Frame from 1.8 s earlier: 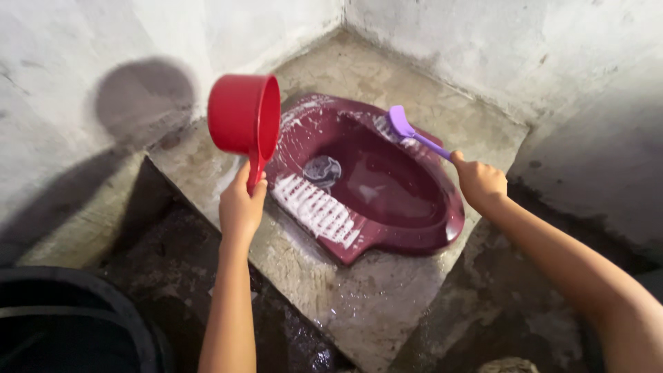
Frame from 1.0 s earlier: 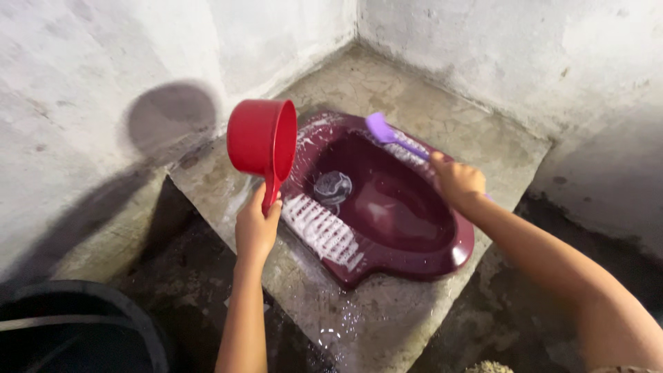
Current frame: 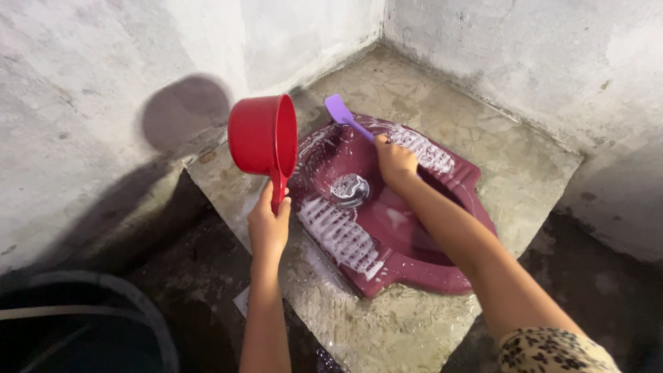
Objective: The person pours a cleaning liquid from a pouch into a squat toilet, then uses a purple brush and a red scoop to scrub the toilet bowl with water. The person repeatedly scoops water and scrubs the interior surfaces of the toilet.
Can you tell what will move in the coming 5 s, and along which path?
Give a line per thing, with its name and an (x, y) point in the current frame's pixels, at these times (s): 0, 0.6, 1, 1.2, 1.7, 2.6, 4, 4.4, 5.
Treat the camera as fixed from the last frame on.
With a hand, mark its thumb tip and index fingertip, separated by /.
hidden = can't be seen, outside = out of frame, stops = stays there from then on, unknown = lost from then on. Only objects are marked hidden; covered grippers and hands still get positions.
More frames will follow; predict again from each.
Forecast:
red plastic water scoop: (265, 140) (257, 143) (263, 162) (257, 166) (268, 169) (256, 168) (248, 160) (253, 166) (259, 159)
purple long-handled scrub brush: (367, 135) (349, 177) (388, 242) (354, 217) (363, 265) (491, 231) (407, 222) (425, 220) (373, 195)
left hand: (287, 199)/(276, 177) (277, 203)/(266, 182) (275, 227)/(266, 197) (273, 230)/(263, 202) (279, 236)/(271, 207) (269, 228)/(264, 206) (270, 219)/(261, 198) stops
right hand: (393, 149)/(392, 140) (384, 194)/(369, 171) (414, 258)/(402, 233) (371, 227)/(368, 214) (389, 294)/(387, 264) (504, 240)/(502, 232) (429, 234)/(422, 226) (453, 228)/(448, 224) (379, 214)/(380, 212)

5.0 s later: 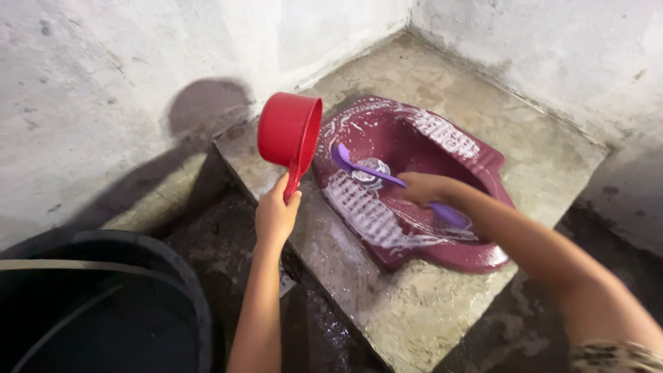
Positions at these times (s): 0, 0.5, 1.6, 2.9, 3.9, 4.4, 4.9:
red plastic water scoop: (290, 135) (287, 130) (252, 134) (251, 143) (341, 130) (335, 131) (341, 126)
purple long-handled scrub brush: (394, 179) (339, 155) (388, 93) (455, 204) (463, 171) (509, 187) (520, 183)
left hand: (299, 193)/(291, 171) (297, 191)/(287, 168) (272, 193)/(262, 174) (267, 193)/(263, 179) (325, 193)/(322, 172) (324, 190)/(320, 170) (332, 187)/(328, 166)
right hand: (399, 198)/(399, 196) (337, 147)/(337, 148) (390, 102)/(392, 104) (462, 222)/(471, 217) (488, 185)/(488, 179) (537, 203)/(532, 190) (536, 200)/(550, 202)

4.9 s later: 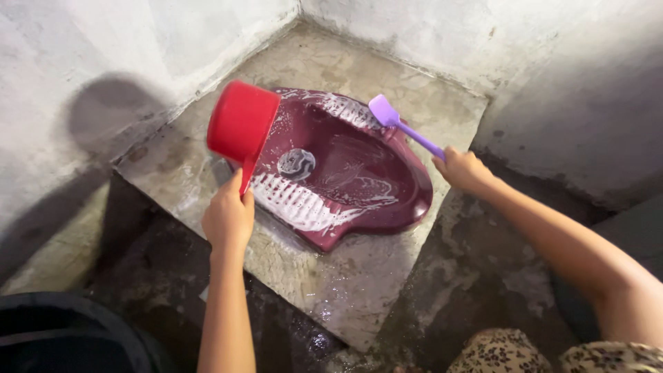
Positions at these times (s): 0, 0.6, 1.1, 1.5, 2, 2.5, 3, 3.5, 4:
red plastic water scoop: (243, 126) (255, 128) (291, 122) (305, 117) (333, 123) (346, 121) (326, 133) (258, 131) (220, 130)
purple long-handled scrub brush: (427, 144) (444, 144) (436, 184) (437, 188) (448, 178) (447, 173) (466, 147) (422, 139) (423, 121)
left hand: (251, 191)/(242, 170) (256, 192)/(246, 172) (291, 188)/(278, 166) (308, 186)/(296, 163) (327, 184)/(316, 162) (338, 183)/(328, 161) (319, 195)/(310, 172) (263, 198)/(252, 177) (240, 194)/(226, 172)
right hand: (442, 157)/(454, 155) (453, 163)/(465, 170) (439, 197)/(440, 210) (439, 196)/(442, 204) (452, 197)/(455, 208) (456, 194)/(466, 195) (479, 161)/(494, 159) (431, 152)/(442, 146) (430, 142)/(439, 135)

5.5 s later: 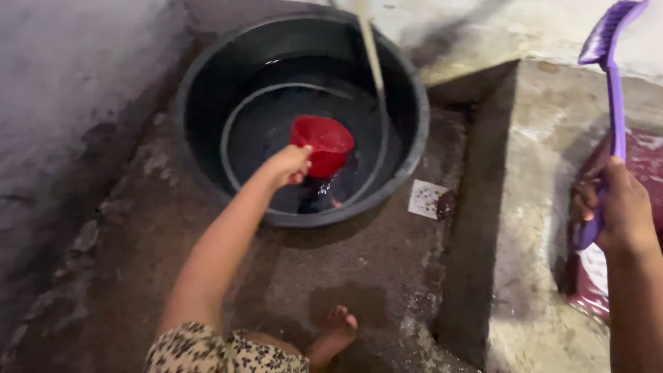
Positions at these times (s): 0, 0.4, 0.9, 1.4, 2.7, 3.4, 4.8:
red plastic water scoop: (321, 146) (357, 122) (564, 193) (626, 206) (562, 132) (552, 137) (582, 135)
purple long-handled scrub brush: (617, 124) outside outside outside (621, 282) outside (549, 201)
left hand: (310, 148)/(311, 163) (317, 137)/(315, 149) (468, 191)/(460, 193) (530, 192)/(515, 196) (527, 140)/(517, 153) (515, 158)/(511, 155) (549, 182)/(548, 184)
right hand: (613, 161)/(595, 179) outside/(661, 240) outside outside (619, 326)/(631, 314) (660, 355)/outside (567, 188)/(557, 191)

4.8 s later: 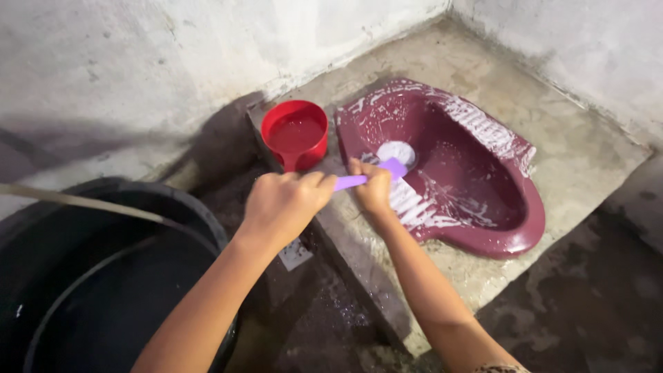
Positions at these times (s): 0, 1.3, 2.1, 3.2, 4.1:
purple long-handled scrub brush: (342, 182) (360, 159) (369, 197) (394, 219) (405, 217)
left hand: (315, 186)/(317, 187) (361, 169)/(335, 156) (369, 201)/(345, 197) (389, 225)/(372, 215) (392, 218)/(389, 203)
right hand: (350, 154)/(349, 158) (372, 165)/(376, 163) (380, 199)/(382, 196) (408, 222)/(416, 223) (416, 226)/(421, 222)

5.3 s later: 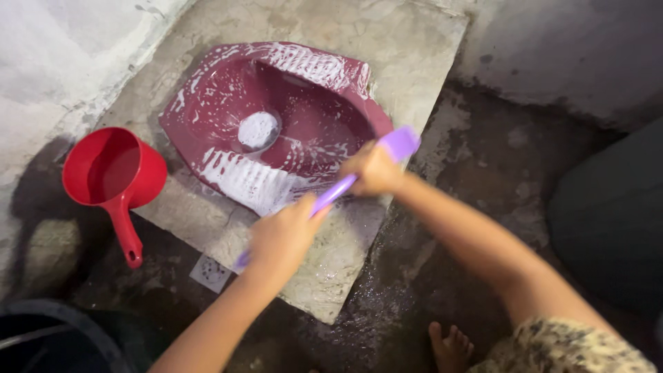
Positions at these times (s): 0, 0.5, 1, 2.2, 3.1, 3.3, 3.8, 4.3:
purple long-handled scrub brush: (331, 195) (306, 266) (347, 252) (433, 139) (404, 95) (411, 102) (401, 84) (411, 91)
left hand: (327, 207)/(309, 209) (293, 290)/(285, 279) (330, 268)/(326, 260) (469, 213)/(442, 165) (246, 158)/(237, 144) (229, 162)/(220, 148) (227, 151)/(217, 136) (241, 148)/(233, 135)
right hand: (350, 183)/(348, 175) (320, 250)/(318, 243) (358, 234)/(362, 228) (413, 130)/(412, 127) (388, 96)/(394, 93) (387, 102)/(406, 104) (388, 85)/(405, 86) (382, 90)/(400, 91)

